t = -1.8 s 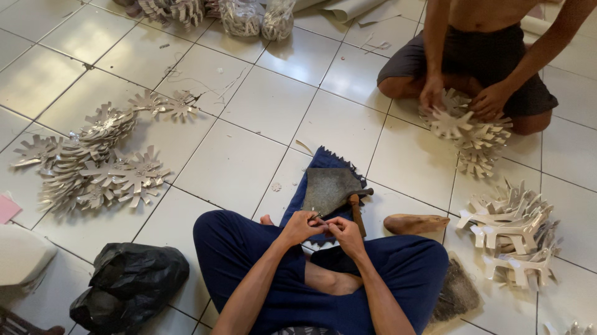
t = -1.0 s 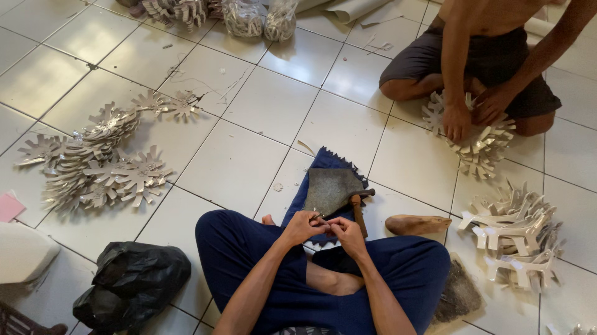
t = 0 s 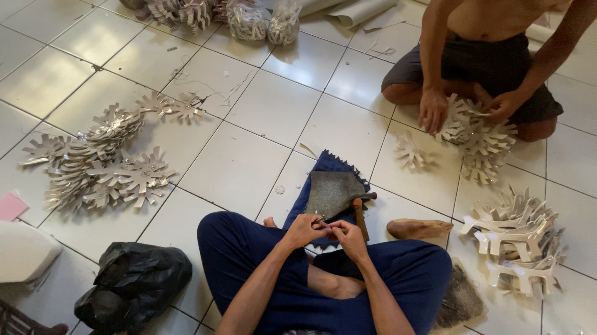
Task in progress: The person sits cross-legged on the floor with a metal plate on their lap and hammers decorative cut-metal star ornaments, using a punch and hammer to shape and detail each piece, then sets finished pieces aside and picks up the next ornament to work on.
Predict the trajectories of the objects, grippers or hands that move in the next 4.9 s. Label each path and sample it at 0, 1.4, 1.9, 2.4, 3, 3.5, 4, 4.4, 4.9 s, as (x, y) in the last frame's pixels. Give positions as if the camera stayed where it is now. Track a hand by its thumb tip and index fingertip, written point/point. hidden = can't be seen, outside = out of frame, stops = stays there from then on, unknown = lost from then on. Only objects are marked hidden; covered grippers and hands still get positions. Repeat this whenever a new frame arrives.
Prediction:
small metal punch: (321, 220) (159, 178) hidden hidden hidden (155, 156) (241, 182) (292, 198) (302, 207)
silvery star-shaped cutout: hidden hidden hidden (244, 193) (249, 190) (305, 197) (359, 190) (345, 186) (343, 185)
silvery star-shaped cutout: hidden hidden hidden hidden (237, 187) (297, 198) (328, 202) stops
bunch of silvery star cutouts: (131, 179) (131, 179) (143, 174) (208, 187) (199, 183) (215, 182) stops
left hand: (327, 231)/(323, 228) (169, 167)/(127, 167) (153, 177)/(108, 175) (211, 187)/(199, 185) (192, 189)/(186, 186) (187, 166)/(167, 167) (317, 188)/(306, 177) (301, 203)/(293, 201) (301, 211)/(294, 212)
right hand: (334, 228)/(328, 227) (280, 211)/(281, 205) (264, 221)/(261, 202) (262, 212)/(268, 198) (262, 194)/(264, 192) (325, 200)/(324, 200) (360, 208)/(363, 203) (343, 209)/(344, 203) (359, 193)/(364, 190)

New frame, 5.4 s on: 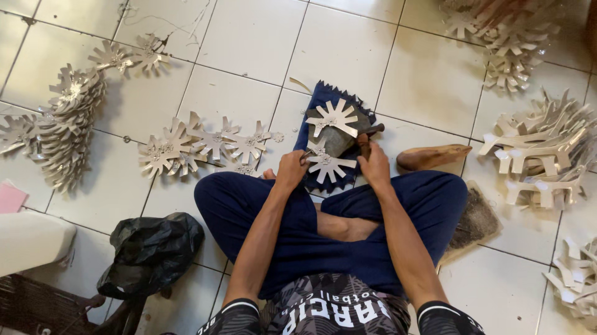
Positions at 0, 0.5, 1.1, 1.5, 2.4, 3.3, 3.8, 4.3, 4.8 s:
wooden-handled hammer: (365, 142) (383, 131) (366, 142) (367, 141) (359, 145) (376, 141) (371, 154) (369, 152) (359, 155)
small metal punch: (306, 156) (303, 153) (308, 155) (309, 154) (302, 150) (297, 144) (311, 134) (308, 142) (313, 139)
left hand: (308, 161)/(300, 163) (309, 159)/(306, 154) (307, 158)/(305, 159) (307, 155)/(309, 151) (305, 154)/(297, 156) (298, 144)/(299, 143) (316, 141)/(316, 138) (312, 146)/(313, 141) (314, 143)/(317, 138)
right hand: (358, 155)/(371, 138) (367, 137)/(382, 136) (353, 147)/(364, 141) (357, 144)/(368, 143) (345, 150)/(359, 147) (364, 140)/(371, 140) (363, 157)/(362, 162) (360, 158)/(360, 161) (352, 164)/(353, 167)

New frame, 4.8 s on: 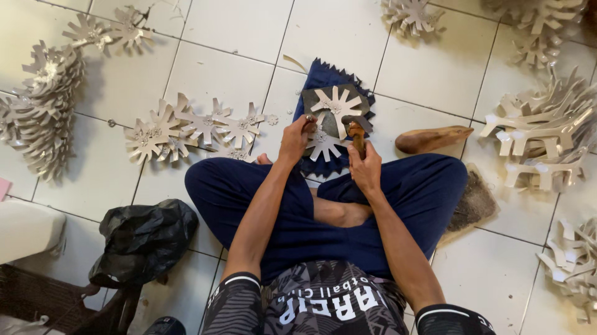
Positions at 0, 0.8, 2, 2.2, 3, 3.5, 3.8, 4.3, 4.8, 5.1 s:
wooden-handled hammer: (357, 138) (348, 147) (345, 159) (351, 159) (365, 148) (365, 145) (363, 145) (355, 147) (353, 146) (366, 128)
small metal punch: (309, 120) (316, 124) (322, 134) (320, 129) (313, 110) (303, 121) (305, 108) (310, 110) (318, 113) (320, 113)
left hand: (311, 125)/(314, 119) (314, 129)/(318, 121) (317, 138)/(322, 132) (317, 138)/(319, 132) (317, 116)/(312, 115) (311, 127)/(303, 123) (308, 113)/(309, 108) (314, 115)/(313, 110) (317, 117)/(318, 110) (317, 118)/(319, 110)
right hand: (350, 146)/(351, 150) (342, 156)/(350, 157) (342, 169)/(346, 168) (344, 167)/(352, 165) (354, 154)/(356, 162) (355, 150)/(355, 160) (353, 151)/(356, 162) (346, 155)/(351, 161) (343, 155)/(349, 165) (351, 137)/(354, 144)

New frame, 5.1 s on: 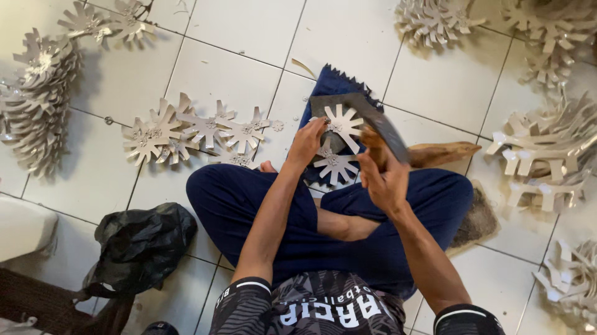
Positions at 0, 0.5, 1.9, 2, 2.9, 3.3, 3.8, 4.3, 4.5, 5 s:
wooden-handled hammer: (377, 146) (396, 150) (372, 152) (375, 149) (393, 139) (407, 142) (413, 143) (394, 138) (365, 139) (371, 135)
small metal punch: (326, 122) (327, 122) (337, 124) (337, 123) (314, 141) (311, 133) (319, 110) (332, 105) (252, 140) (167, 126)
silvery star-shaped cutout: (340, 124) (340, 124) (340, 124) (340, 124) (340, 124) (340, 124) (352, 132) (418, 79) stops
silvery star-shaped cutout: (335, 164) (335, 164) (335, 164) (335, 164) (339, 162) (347, 157) (353, 127) (417, 77) stops
left hand: (324, 127)/(326, 119) (326, 129)/(326, 119) (335, 128)/(337, 122) (336, 128)/(338, 122) (322, 151)/(312, 144) (323, 154)/(312, 148) (333, 121)/(321, 118) (346, 119)/(333, 111) (264, 146)/(253, 149) (183, 130)/(171, 131)
right hand: (362, 155)/(363, 160) (380, 159)/(376, 161) (360, 157)/(364, 168) (363, 154)/(365, 169) (381, 145)/(379, 158) (395, 143)/(388, 156) (401, 145)/(392, 157) (384, 144)/(380, 153) (358, 153)/(369, 144) (364, 141)/(383, 131)

